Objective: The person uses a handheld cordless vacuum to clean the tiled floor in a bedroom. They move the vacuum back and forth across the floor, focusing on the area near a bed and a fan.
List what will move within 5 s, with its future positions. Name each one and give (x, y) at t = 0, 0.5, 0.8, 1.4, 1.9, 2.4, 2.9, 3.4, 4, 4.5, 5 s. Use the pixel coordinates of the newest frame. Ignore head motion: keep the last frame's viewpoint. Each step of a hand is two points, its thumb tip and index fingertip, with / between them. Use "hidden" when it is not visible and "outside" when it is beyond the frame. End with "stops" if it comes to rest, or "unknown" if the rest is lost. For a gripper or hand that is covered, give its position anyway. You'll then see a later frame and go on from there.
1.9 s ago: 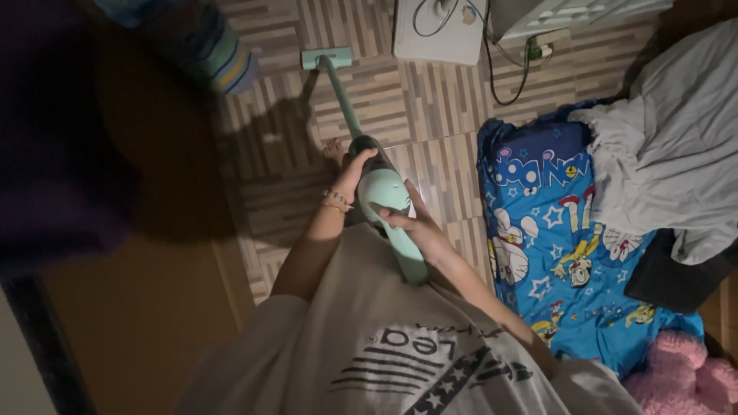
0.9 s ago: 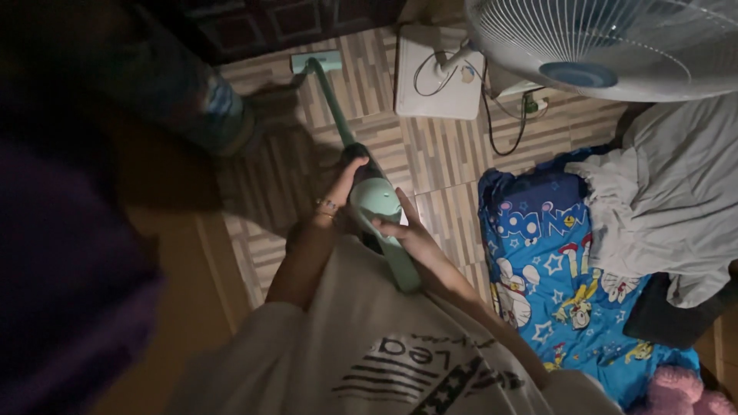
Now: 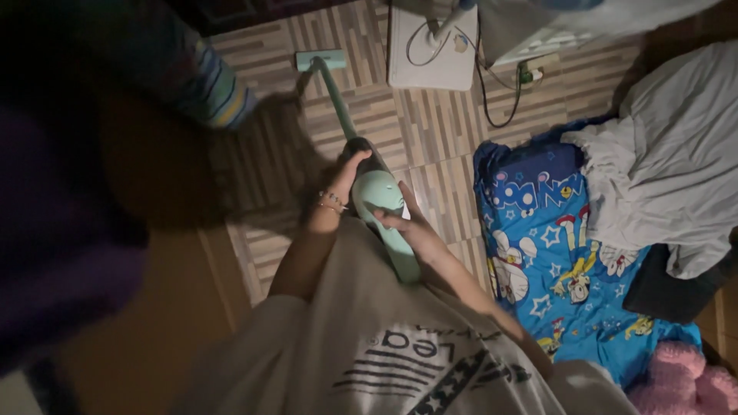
left hand: (384, 146)/(366, 151) (388, 150)/(369, 158) (383, 151)/(361, 158) (382, 142)/(364, 138) (373, 144)/(364, 139) (384, 148)/(364, 154) (382, 149)/(366, 157) (381, 149)/(366, 156) (377, 154)/(363, 152) (369, 147)/(362, 142) (377, 152)/(365, 157)

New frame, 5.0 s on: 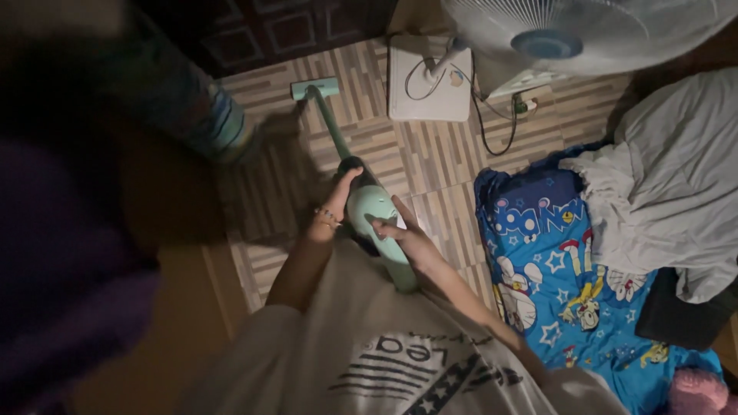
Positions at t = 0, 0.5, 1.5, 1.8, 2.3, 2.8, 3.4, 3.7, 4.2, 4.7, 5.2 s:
left hand: (372, 166)/(362, 172) (371, 166)/(358, 171) (377, 167)/(365, 171) (369, 168)/(361, 165) (364, 161)/(358, 158) (369, 165)/(353, 173) (357, 154)/(343, 163) (371, 163)/(357, 171) (365, 162)/(354, 160) (363, 164)/(357, 160) (346, 216)/(360, 165)
right hand: (377, 225)/(397, 197) (381, 225)/(399, 202) (380, 226)/(400, 201) (381, 227)/(400, 199) (378, 221)/(396, 194) (377, 222)/(396, 199) (379, 220)/(397, 200) (377, 220)/(396, 199) (381, 221)/(398, 198) (370, 225)/(390, 197) (360, 205)/(355, 176)

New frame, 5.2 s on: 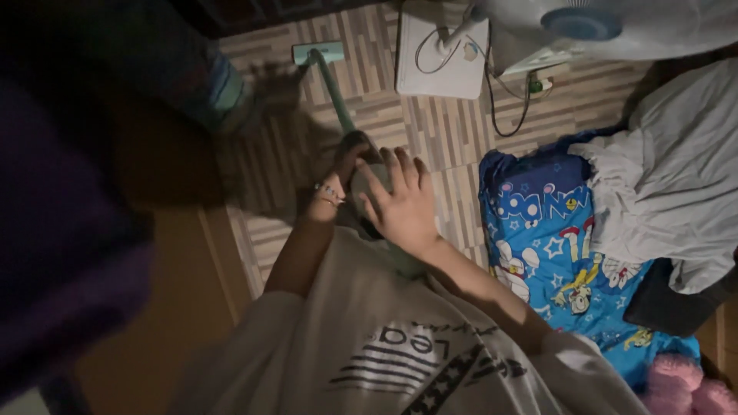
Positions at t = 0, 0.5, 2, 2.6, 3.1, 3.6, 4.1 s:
mint green cordless stick vacuum: (363, 157) (367, 164) (366, 139) (368, 152) (371, 161) (369, 160) (363, 158)
left hand: (344, 200)/(361, 148) (372, 150)/(346, 150) (371, 127)/(367, 135) (375, 142)/(354, 145) (374, 149)/(357, 153) (384, 158)/(369, 160) (361, 147)/(363, 155)
right hand: (360, 190)/(356, 160) (363, 214)/(370, 189) (376, 193)/(378, 190) (359, 216)/(369, 184) (363, 223)/(368, 186) (357, 221)/(370, 196) (355, 220)/(363, 186)

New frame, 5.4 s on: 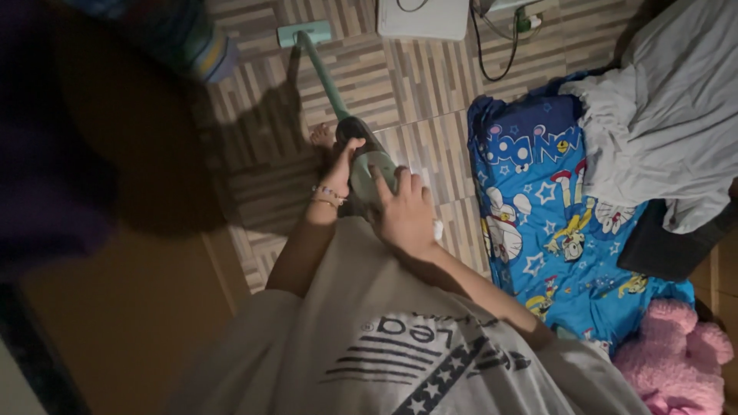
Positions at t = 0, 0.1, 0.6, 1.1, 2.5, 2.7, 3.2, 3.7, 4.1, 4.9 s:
mint green cordless stick vacuum: (366, 146) (363, 145) (366, 149) (357, 144) (369, 156) (369, 155) (364, 164) (365, 154) (370, 157) (375, 153)
left hand: (369, 134)/(353, 137) (364, 133)/(353, 138) (371, 139)/(356, 141) (357, 132)/(348, 132) (377, 140)/(357, 146) (382, 142)/(358, 150) (383, 150)/(360, 156) (375, 143)/(358, 140) (381, 142)/(365, 145) (384, 135)/(355, 138)
right hand: (371, 213)/(376, 172) (369, 210)/(372, 170) (388, 209)/(366, 185) (384, 206)/(359, 185) (374, 225)/(380, 191) (382, 241)/(378, 191) (380, 241)/(370, 189) (369, 229)/(370, 182) (369, 228)/(374, 182) (370, 227)/(377, 179)

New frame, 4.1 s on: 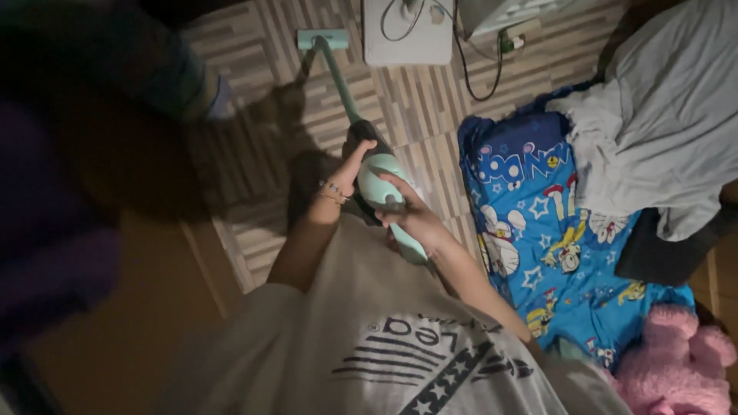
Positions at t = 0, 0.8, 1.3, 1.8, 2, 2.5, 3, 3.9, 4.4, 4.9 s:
mint green cordless stick vacuum: (375, 150) (380, 145) (373, 143) (370, 143) (370, 147) (368, 154) (373, 156) (377, 161) (377, 169) (374, 153)
left hand: (384, 136)/(368, 142) (387, 129)/(358, 135) (379, 130)/(363, 128) (376, 133)/(364, 133) (375, 136)/(356, 139) (373, 139)/(353, 145) (380, 144)/(353, 152) (389, 151)/(360, 160) (386, 157)/(364, 168) (381, 141)/(352, 140)
right hand: (376, 216)/(380, 171) (378, 212)/(383, 167) (382, 217)/(378, 172) (378, 215)/(374, 170) (374, 217)/(375, 172) (376, 220)/(374, 179) (379, 216)/(381, 179) (381, 214)/(387, 179) (385, 217)/(388, 183) (385, 202)/(385, 168)

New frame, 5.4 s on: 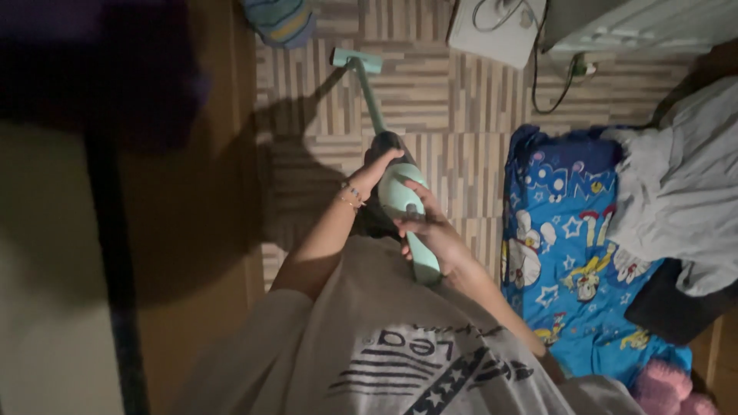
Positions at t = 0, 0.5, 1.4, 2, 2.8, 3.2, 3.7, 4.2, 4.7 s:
mint green cordless stick vacuum: (399, 160) (397, 159) (394, 170) (397, 172) (390, 175) (389, 182) (394, 171) (394, 162) (408, 169)
left hand: (406, 151)/(384, 152) (403, 148)/(378, 154) (401, 157)/(375, 161) (407, 152)/(387, 161) (398, 167)/(371, 168) (405, 173)/(379, 174) (404, 158)/(382, 160) (405, 150)/(381, 140) (430, 159)/(400, 170)
right hand: (399, 222)/(406, 184) (397, 225)/(403, 185) (396, 230)/(403, 192) (402, 230)/(404, 194) (397, 247)/(420, 192) (397, 248)/(418, 192) (397, 234)/(422, 189) (394, 220)/(422, 187) (405, 229)/(433, 200)

